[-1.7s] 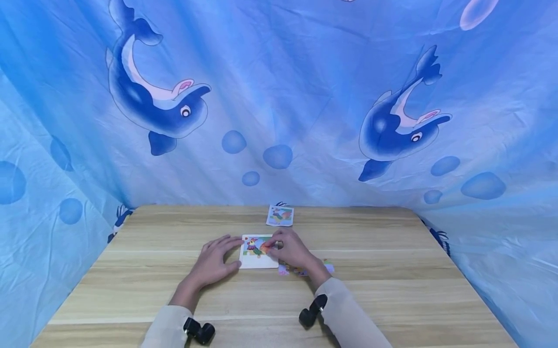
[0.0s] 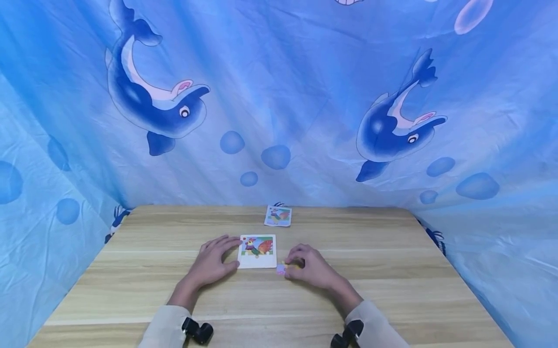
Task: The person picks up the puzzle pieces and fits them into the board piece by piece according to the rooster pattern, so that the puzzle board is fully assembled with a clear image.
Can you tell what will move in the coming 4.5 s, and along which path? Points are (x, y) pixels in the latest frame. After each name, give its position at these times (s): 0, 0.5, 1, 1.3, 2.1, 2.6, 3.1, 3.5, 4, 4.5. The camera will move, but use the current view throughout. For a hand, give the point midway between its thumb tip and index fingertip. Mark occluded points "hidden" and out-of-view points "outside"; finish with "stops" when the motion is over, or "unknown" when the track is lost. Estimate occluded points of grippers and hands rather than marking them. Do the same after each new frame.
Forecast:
purple and yellow corner puzzle piece: (281, 270) (281, 269) (281, 267) (279, 262) (252, 258) (247, 259) stops
right hand: (280, 273) (280, 273) (280, 270) (277, 266) (249, 260) (244, 261) stops

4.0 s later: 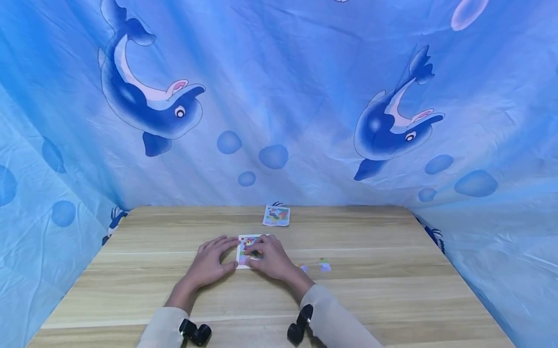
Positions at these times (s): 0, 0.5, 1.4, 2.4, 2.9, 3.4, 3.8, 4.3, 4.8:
yellow and purple edge puzzle piece: (302, 268) (302, 268) (302, 268) (301, 271) (299, 270) (298, 265) (287, 260) (269, 256) (259, 256)
right hand: (239, 260) (239, 261) (280, 262) (300, 273) (298, 273) (297, 269) (285, 264) (267, 260) (255, 259)

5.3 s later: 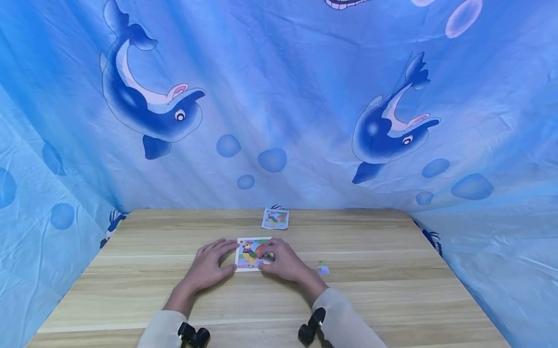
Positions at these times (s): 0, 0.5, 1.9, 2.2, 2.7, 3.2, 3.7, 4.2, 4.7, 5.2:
purple and green corner puzzle piece: (323, 269) (323, 269) (323, 269) (323, 269) (323, 269) (323, 269) (323, 269) (323, 269) (315, 264) (292, 261)
right hand: (251, 265) (251, 263) (246, 266) (248, 265) (282, 261) (317, 264) (320, 271) (321, 272) (312, 268) (289, 265)

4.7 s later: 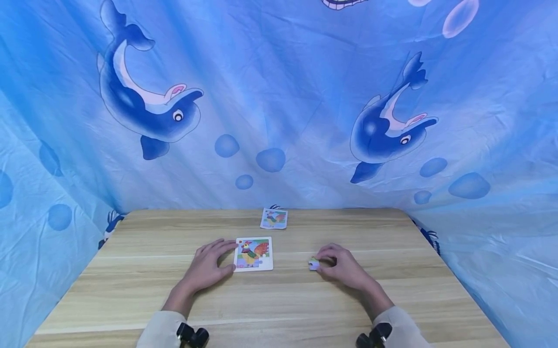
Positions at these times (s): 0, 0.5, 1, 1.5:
purple and green corner puzzle piece: (314, 264) (291, 261) (271, 260) (265, 260)
right hand: (311, 267) (287, 264) (268, 264) (261, 265)

